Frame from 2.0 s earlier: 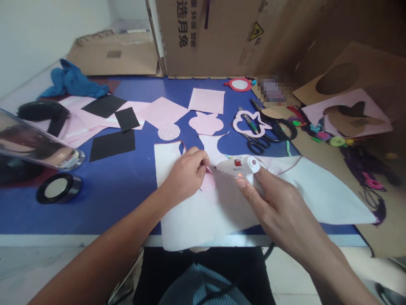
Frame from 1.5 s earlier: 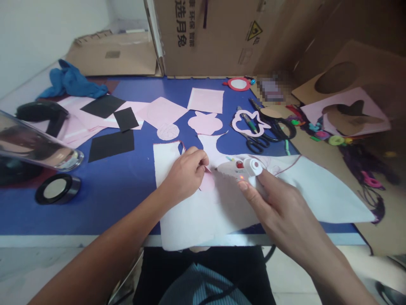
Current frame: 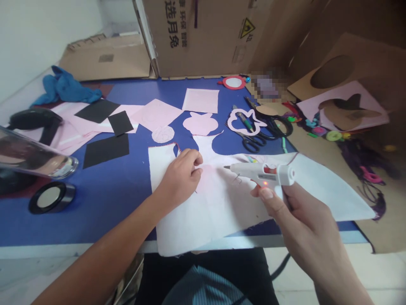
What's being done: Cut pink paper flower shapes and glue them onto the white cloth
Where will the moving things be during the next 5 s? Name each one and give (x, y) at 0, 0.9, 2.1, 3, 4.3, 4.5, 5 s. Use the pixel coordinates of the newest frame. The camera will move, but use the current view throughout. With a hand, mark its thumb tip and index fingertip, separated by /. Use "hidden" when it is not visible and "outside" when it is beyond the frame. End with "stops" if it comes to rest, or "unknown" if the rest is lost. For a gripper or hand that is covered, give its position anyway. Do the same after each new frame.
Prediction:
white hot glue gun: (266, 174) (275, 178) (281, 184) hidden (227, 200) (228, 201) (235, 202)
left hand: (193, 169)/(199, 169) (194, 173)/(207, 173) (210, 194)/(218, 176) (200, 192)/(204, 192) (196, 187)/(202, 192) stops
right hand: (260, 189)/(270, 207) (272, 195)/(268, 201) (278, 202)/(271, 203) unknown

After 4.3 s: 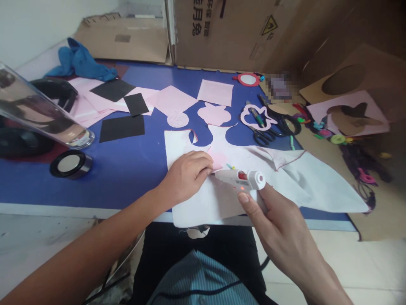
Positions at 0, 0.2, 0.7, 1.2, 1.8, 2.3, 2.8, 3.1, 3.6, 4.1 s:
white hot glue gun: (241, 179) (242, 180) (248, 181) (252, 177) (280, 184) (287, 186) (290, 187) (289, 186) (290, 190) (292, 194)
left hand: (209, 168)/(214, 173) (209, 168)/(214, 174) (209, 167)/(213, 173) (209, 167)/(214, 174) (210, 177)/(215, 178) (217, 194)/(220, 175) (218, 188)/(221, 172) (218, 182)/(220, 170) (208, 192)/(213, 174) (214, 198)/(218, 177)
right hand: (241, 194)/(246, 205) (242, 195)/(248, 207) (248, 197)/(255, 209) (251, 189)/(257, 203) (274, 200)/(275, 210) (283, 203)/(297, 228) (287, 203)/(304, 229) (286, 204)/(283, 211) (285, 208)/(279, 209) (287, 212)/(278, 205)

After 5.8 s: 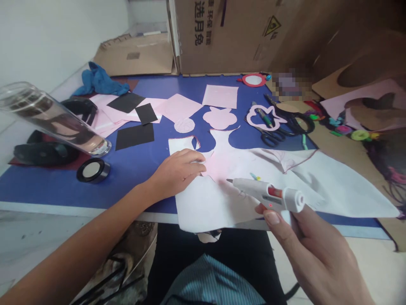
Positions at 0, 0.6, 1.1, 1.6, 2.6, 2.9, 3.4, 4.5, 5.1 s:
white hot glue gun: (271, 194) (265, 193) (261, 191) (266, 178) (272, 150) (276, 154) (272, 153) (253, 141) (240, 138)
white cloth with cutouts: (232, 194) (232, 194) (232, 194) (232, 194) (229, 189) (230, 187) stops
left hand: (197, 169)/(203, 175) (202, 164)/(209, 172) (199, 166)/(204, 173) (195, 158)/(203, 160) (200, 142)/(202, 135) (197, 133)/(198, 130) (203, 154)/(206, 151) (203, 158)/(209, 160) (204, 159)/(210, 160)
right hand: (267, 210)/(261, 202) (260, 211)/(254, 202) (256, 209)/(251, 198) (261, 194)/(257, 189) (272, 160)/(286, 181) (274, 163)/(281, 185) (272, 161)/(280, 182) (256, 147)/(259, 163) (242, 143)/(249, 158)

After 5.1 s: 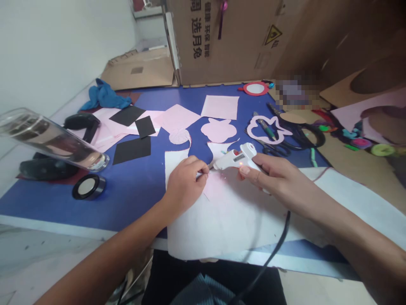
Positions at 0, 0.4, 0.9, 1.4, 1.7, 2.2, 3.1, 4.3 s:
white hot glue gun: (237, 158) (236, 159) (236, 159) (236, 159) (236, 158) (238, 157) (248, 153) (260, 146)
left hand: (201, 176)/(207, 177) (200, 176)/(204, 179) (201, 175)/(209, 180) (201, 175)/(210, 181) (202, 174)/(210, 181) (203, 175)/(211, 181) (203, 175)/(211, 177) (193, 155)/(194, 150)
right hand: (237, 165)/(248, 179) (236, 166)/(254, 181) (236, 166)/(256, 181) (235, 166)/(261, 181) (236, 165)/(262, 179) (237, 164)/(263, 178) (245, 160)/(255, 178) (255, 153)/(264, 175)

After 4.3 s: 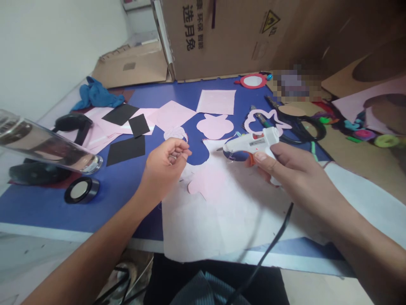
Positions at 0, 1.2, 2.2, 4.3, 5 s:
white hot glue gun: (256, 142) (259, 139) (257, 142) outside (311, 184)
white cloth with cutouts: (228, 206) (228, 206) (228, 206) (201, 199) (193, 202)
pink paper flower cutout: (207, 182) (207, 182) (207, 182) (200, 185) (196, 192)
left hand: (187, 154)/(188, 148) (178, 183)/(205, 168) (138, 179)/(138, 173) (239, 275)/(248, 231) (194, 262)/(218, 242)
right hand: (251, 150)/(261, 173) (255, 147)/(269, 172) (253, 149)/(260, 170) outside/(393, 282) unknown

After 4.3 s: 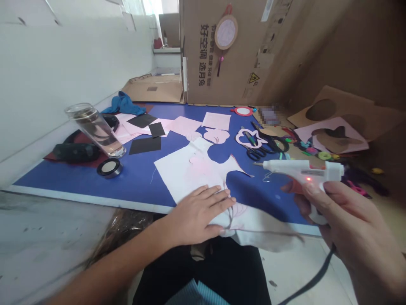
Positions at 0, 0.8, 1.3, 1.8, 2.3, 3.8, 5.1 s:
white hot glue gun: (307, 172) (266, 158) (247, 151) (234, 148) (237, 149) (235, 149) (234, 150)
white cloth with cutouts: (203, 180) (197, 179) (203, 176) (200, 188) stops
pink paper flower cutout: (203, 169) (201, 170) (201, 166) (202, 174) stops
left hand: (227, 231)/(234, 201) (195, 218)/(213, 202) (203, 189)/(211, 186) (195, 167)/(201, 168) (198, 167)/(205, 164) (196, 164)/(202, 164) (195, 167)/(201, 162)

